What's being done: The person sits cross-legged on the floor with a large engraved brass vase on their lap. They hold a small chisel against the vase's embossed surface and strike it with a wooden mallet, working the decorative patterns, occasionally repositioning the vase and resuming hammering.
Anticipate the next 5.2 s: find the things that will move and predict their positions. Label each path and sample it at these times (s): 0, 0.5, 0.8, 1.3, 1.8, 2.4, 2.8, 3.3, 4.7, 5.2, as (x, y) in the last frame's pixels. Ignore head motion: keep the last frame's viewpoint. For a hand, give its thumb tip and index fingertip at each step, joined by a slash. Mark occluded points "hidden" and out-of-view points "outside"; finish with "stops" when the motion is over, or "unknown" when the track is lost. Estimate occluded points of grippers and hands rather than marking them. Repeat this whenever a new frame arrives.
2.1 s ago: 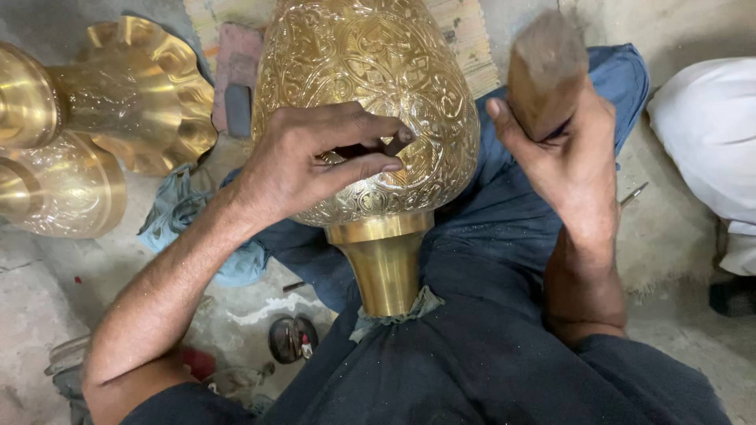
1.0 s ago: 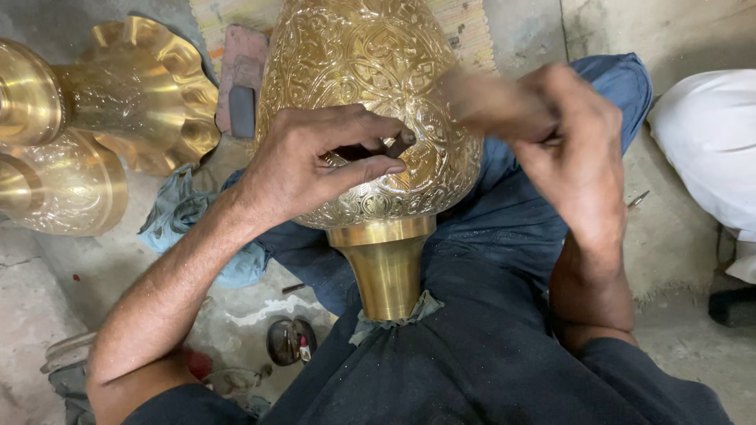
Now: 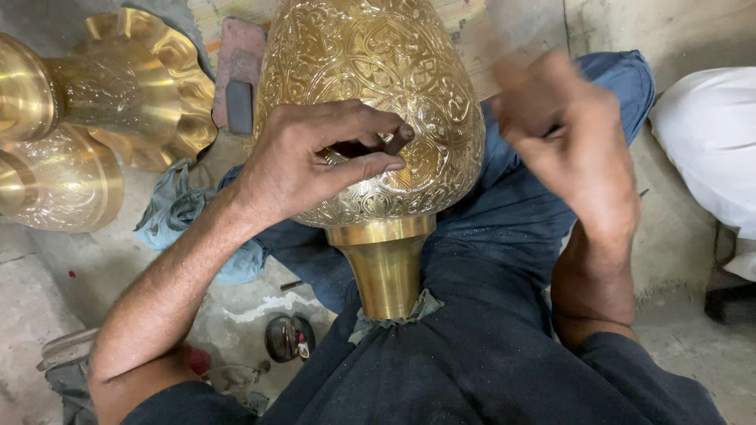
small metal chisel: (398, 141) (394, 144) (394, 141) (395, 138) (394, 138) (393, 137) (395, 130) (396, 130) (386, 117) (386, 129)
wooden mallet: (520, 77) (473, 118) (480, 111) (499, 101) (535, 66) (474, 109) (536, 59) (499, 85) (476, 89) (485, 82)
left hand: (390, 166)/(393, 126) (389, 164)/(389, 128) (386, 164)/(389, 125) (386, 162)/(389, 125) (388, 160)/(390, 126) (388, 160)/(388, 125) (390, 153)/(390, 118) (390, 153)/(390, 117) (386, 148)/(387, 109) (379, 156)/(382, 119)
right hand: (506, 124)/(517, 100) (514, 116)/(516, 94) (511, 112)/(520, 88) (519, 116)/(527, 85) (503, 98)/(534, 84) (513, 122)/(520, 93) (504, 99)/(522, 69) (512, 112)/(512, 93) (505, 118)/(514, 75) (503, 110)/(520, 72)

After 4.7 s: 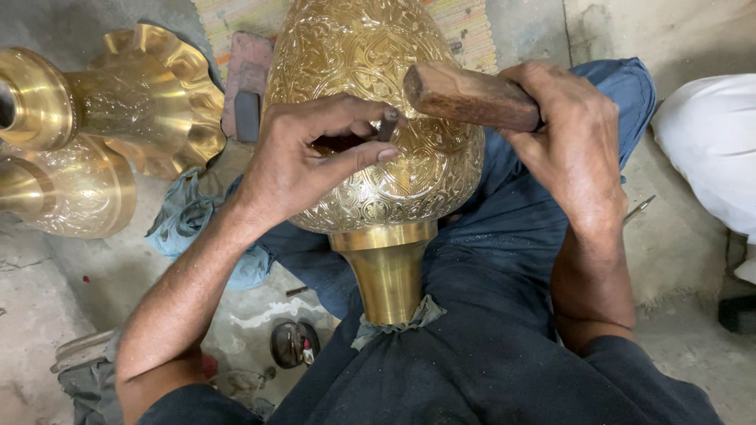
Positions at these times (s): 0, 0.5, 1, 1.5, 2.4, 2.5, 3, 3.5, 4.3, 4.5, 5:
wooden mallet: (476, 98) (484, 92) (497, 96) (466, 121) (542, 66) (468, 119) (470, 109) (476, 115) (492, 96) (472, 108) (469, 109)
left hand: (388, 156)/(389, 119) (382, 164)/(384, 129) (383, 161)/(386, 124) (382, 165)/(380, 131) (384, 159)/(383, 128) (385, 160)/(382, 130) (385, 158)/(383, 124) stops
right hand: (505, 127)/(513, 85) (503, 118)/(518, 81) (504, 136)/(507, 110) (513, 134)/(516, 107) (499, 110)/(524, 91) (510, 130)/(516, 105) (514, 118)/(523, 93) (515, 121)/(519, 98) (509, 109)/(522, 74) (514, 118)/(514, 90) (510, 115)/(514, 95)

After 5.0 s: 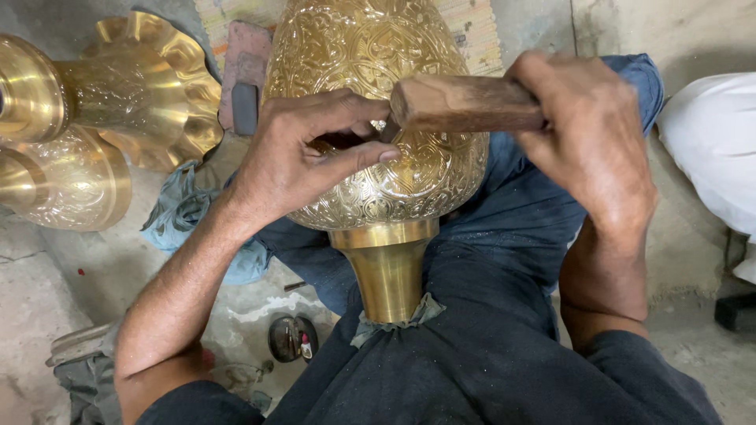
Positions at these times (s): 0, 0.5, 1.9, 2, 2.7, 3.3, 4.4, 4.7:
small metal chisel: (390, 131) (391, 129) (394, 115) (393, 113) (386, 119) (391, 112) (392, 105) (391, 102)
wooden mallet: (472, 104) (474, 102) (472, 92) (520, 57) (467, 91) (518, 52) (480, 57) (521, 10)
left hand: (385, 154)/(383, 116) (386, 154)/(385, 114) (393, 141)/(391, 104) (388, 143)/(388, 102) (385, 142)/(386, 104) (385, 143)/(386, 104) (396, 132)/(389, 92) (395, 131)/(388, 92)
right hand: (514, 111)/(519, 90) (514, 111)/(524, 89) (513, 121)/(522, 83) (517, 102)/(528, 66) (520, 105)/(519, 82) (521, 102)/(532, 74) (511, 76)/(522, 46) (494, 57)/(520, 14)

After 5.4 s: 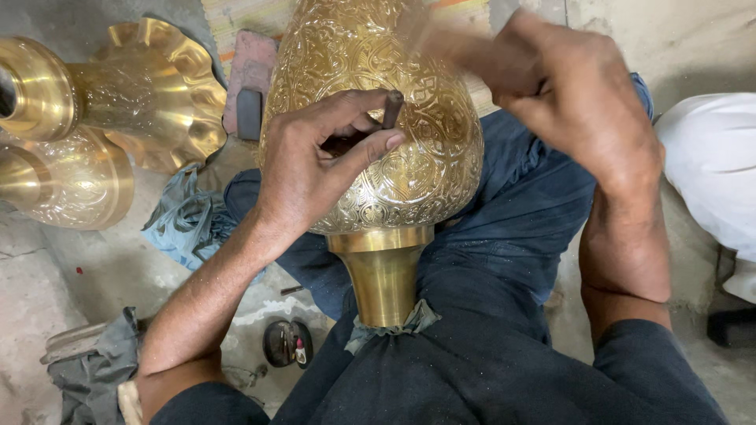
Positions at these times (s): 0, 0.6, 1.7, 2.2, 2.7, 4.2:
small metal chisel: (391, 111) (390, 111) (391, 123) (392, 114) (393, 125) (396, 126)
wooden mallet: (482, 57) (495, 44) (462, 89) (474, 77) (467, 93) (469, 94)
right hand: (504, 90)/(513, 49) (498, 83)/(509, 46) (510, 110)/(514, 79) (507, 107)/(516, 62) (513, 108)/(515, 83) (506, 117)/(512, 82)

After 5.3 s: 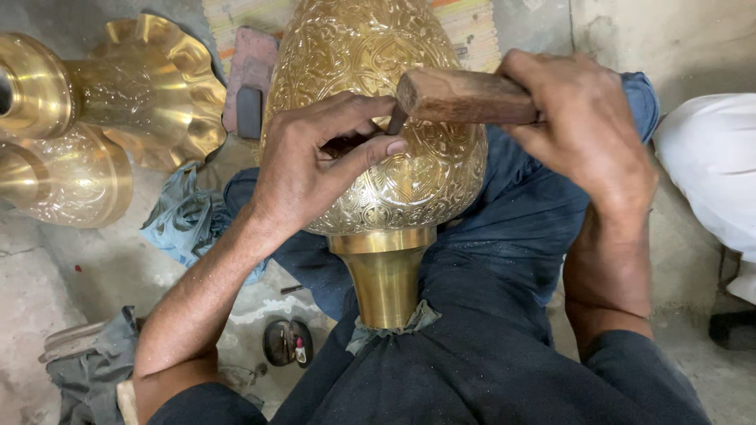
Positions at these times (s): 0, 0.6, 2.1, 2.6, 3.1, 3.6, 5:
large engraved brass vase: (373, 139) (373, 139) (376, 124) (369, 123) (369, 131) stops
small metal chisel: (397, 119) (400, 121) (251, 133) (256, 125) (258, 129) (261, 135) (396, 135)
wooden mallet: (472, 97) (533, 65) (491, 45) (504, 43) (509, 51) (494, 91) (467, 97)
left hand: (394, 148)/(391, 113) (392, 148)/(393, 114) (249, 117)/(257, 116) (258, 104)/(273, 108) (264, 121)/(275, 120) (268, 132)/(259, 136) (402, 156)/(395, 134)
right hand: (503, 111)/(512, 93) (495, 111)/(519, 98) (463, 55)/(456, 57) (468, 51)/(468, 65) (470, 62)/(470, 73) (498, 131)/(527, 96) (507, 96)/(511, 55)

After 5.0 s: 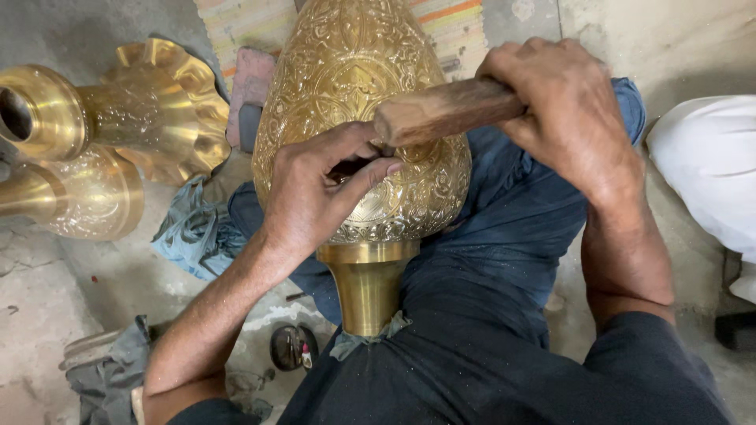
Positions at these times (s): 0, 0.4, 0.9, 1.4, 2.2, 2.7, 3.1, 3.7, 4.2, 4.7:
wooden mallet: (455, 110) (449, 108) (447, 101) (472, 63) (441, 108) (443, 101) (443, 104) (480, 55) (439, 107) (439, 107)
left hand: (393, 169)/(386, 148) (394, 166)/(384, 155) (390, 168)/(378, 155) (388, 165)/(383, 133) (393, 167)/(378, 157) (392, 163)/(384, 142) (391, 163)/(377, 149) (384, 160)/(379, 130) (390, 167)/(375, 152) (389, 167)/(373, 156)
right hand: (494, 108)/(495, 69) (481, 104)/(484, 66) (484, 99)/(484, 73) (469, 99)/(477, 61) (482, 101)/(489, 74) (484, 102)/(484, 74) (488, 108)/(488, 73) (486, 115)/(484, 80) (481, 109)/(479, 74) (488, 109)/(484, 78)

